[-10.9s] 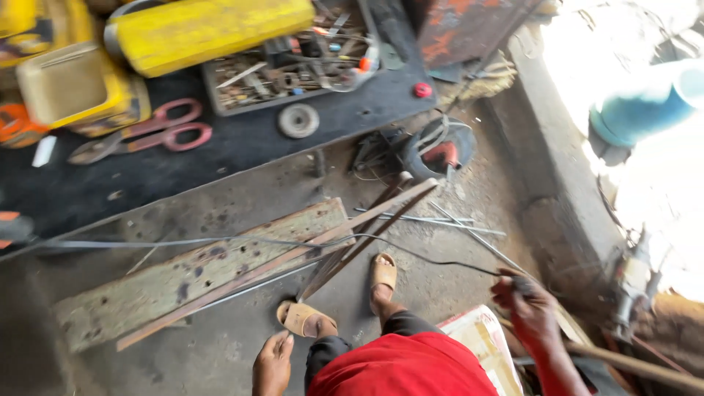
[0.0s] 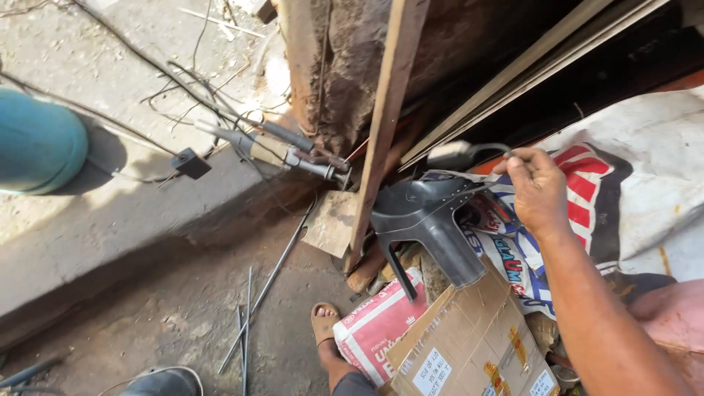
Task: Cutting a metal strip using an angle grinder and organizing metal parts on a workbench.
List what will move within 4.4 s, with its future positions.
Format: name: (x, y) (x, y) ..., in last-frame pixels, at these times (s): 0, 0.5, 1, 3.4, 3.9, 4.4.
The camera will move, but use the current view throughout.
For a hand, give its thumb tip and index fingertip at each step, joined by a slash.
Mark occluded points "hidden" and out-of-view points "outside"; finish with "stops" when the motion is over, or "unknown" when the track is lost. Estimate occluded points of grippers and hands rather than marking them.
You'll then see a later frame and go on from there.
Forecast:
white extension socket with cable: (451, 154) (438, 185) (410, 252) hidden hidden outside
small black plastic chair: (427, 218) (427, 218) (427, 218) outside outside (489, 374)

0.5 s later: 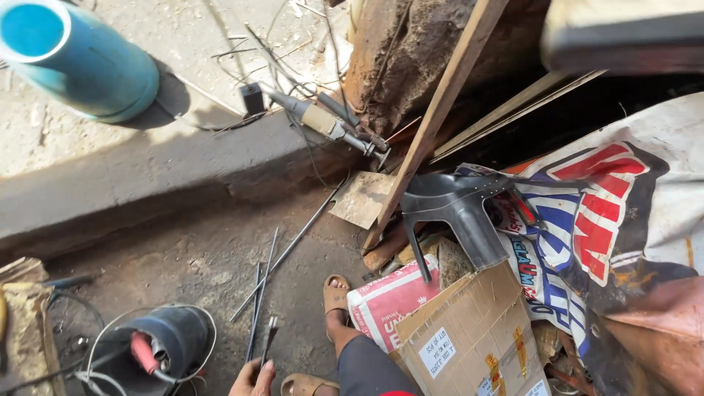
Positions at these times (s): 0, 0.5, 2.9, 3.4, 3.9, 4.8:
black power plug with grinder cord: hidden (266, 389) hidden hidden hidden outside
white extension socket with cable: (507, 131) (503, 143) hidden hidden outside outside
small black plastic chair: (456, 211) (456, 211) (502, 390) (500, 376) (498, 352) outside

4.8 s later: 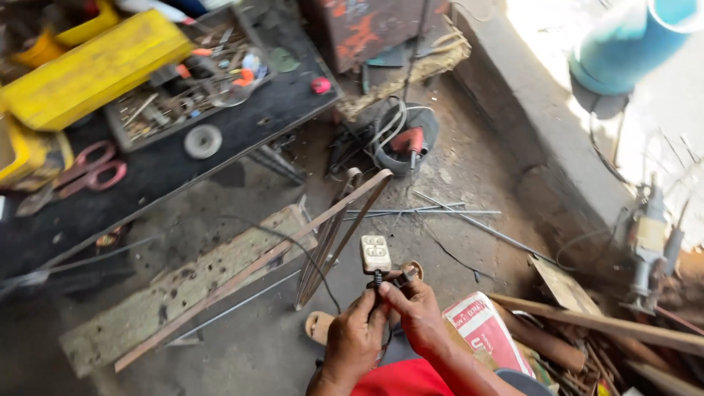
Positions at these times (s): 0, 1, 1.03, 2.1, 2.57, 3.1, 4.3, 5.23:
black power plug with grinder cord: (405, 277) (360, 263) (356, 260) (343, 254) (321, 270) (331, 273) (377, 261) (412, 127)
white extension socket with cable: (375, 253) (298, 280) (298, 277) (340, 232) (323, 268) (317, 260) (362, 249) (419, 119)
left hand: (384, 304)/(383, 297) (296, 332)/(300, 341) (297, 332)/(299, 336) (261, 314)/(272, 296) (249, 321)/(265, 311) (260, 317)/(262, 314) (319, 296)/(322, 284) (333, 192)/(330, 177)
right hand: (384, 286)/(383, 279) (277, 321)/(288, 287) (274, 326)/(284, 294) (339, 267)/(327, 270) (327, 283)/(320, 281) (306, 286)/(306, 282) (347, 273)/(347, 252) (422, 115)/(432, 101)

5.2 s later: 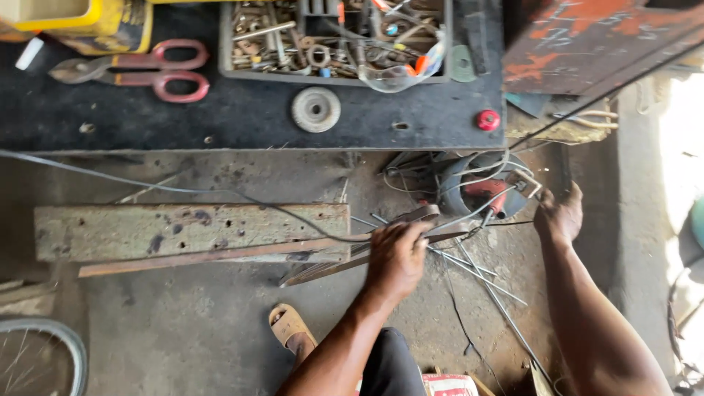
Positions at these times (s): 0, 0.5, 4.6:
black power plug with grinder cord: (515, 188) (468, 206) (468, 206)
white extension socket with cable: (527, 184) (459, 194) (459, 194)
clear safety glasses with orange tips: (401, 70) (401, 70) (315, 95)
left hand: (422, 244)/(429, 225) (279, 357)/(278, 339) (179, 329)/(183, 284)
right hand: (548, 193)/(566, 182) (433, 365)/(438, 359) (412, 93)/(398, 99)

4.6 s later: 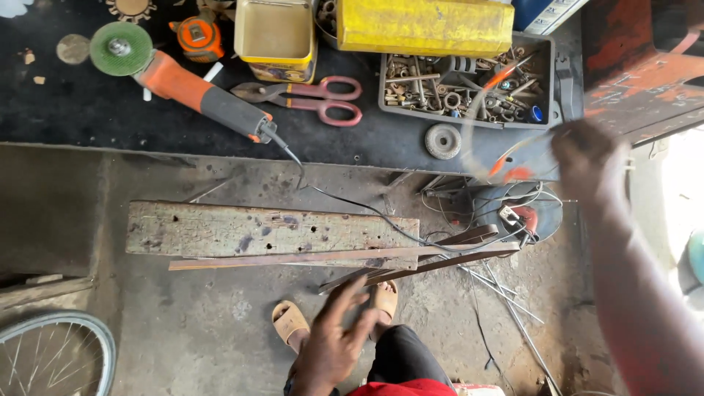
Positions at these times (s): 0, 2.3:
orange and black angle grinder: (187, 88) (172, 74)
left hand: (372, 313)/(361, 277) (222, 370)/(223, 369)
right hand: (565, 141)/(553, 145) (215, 115)/(219, 67)

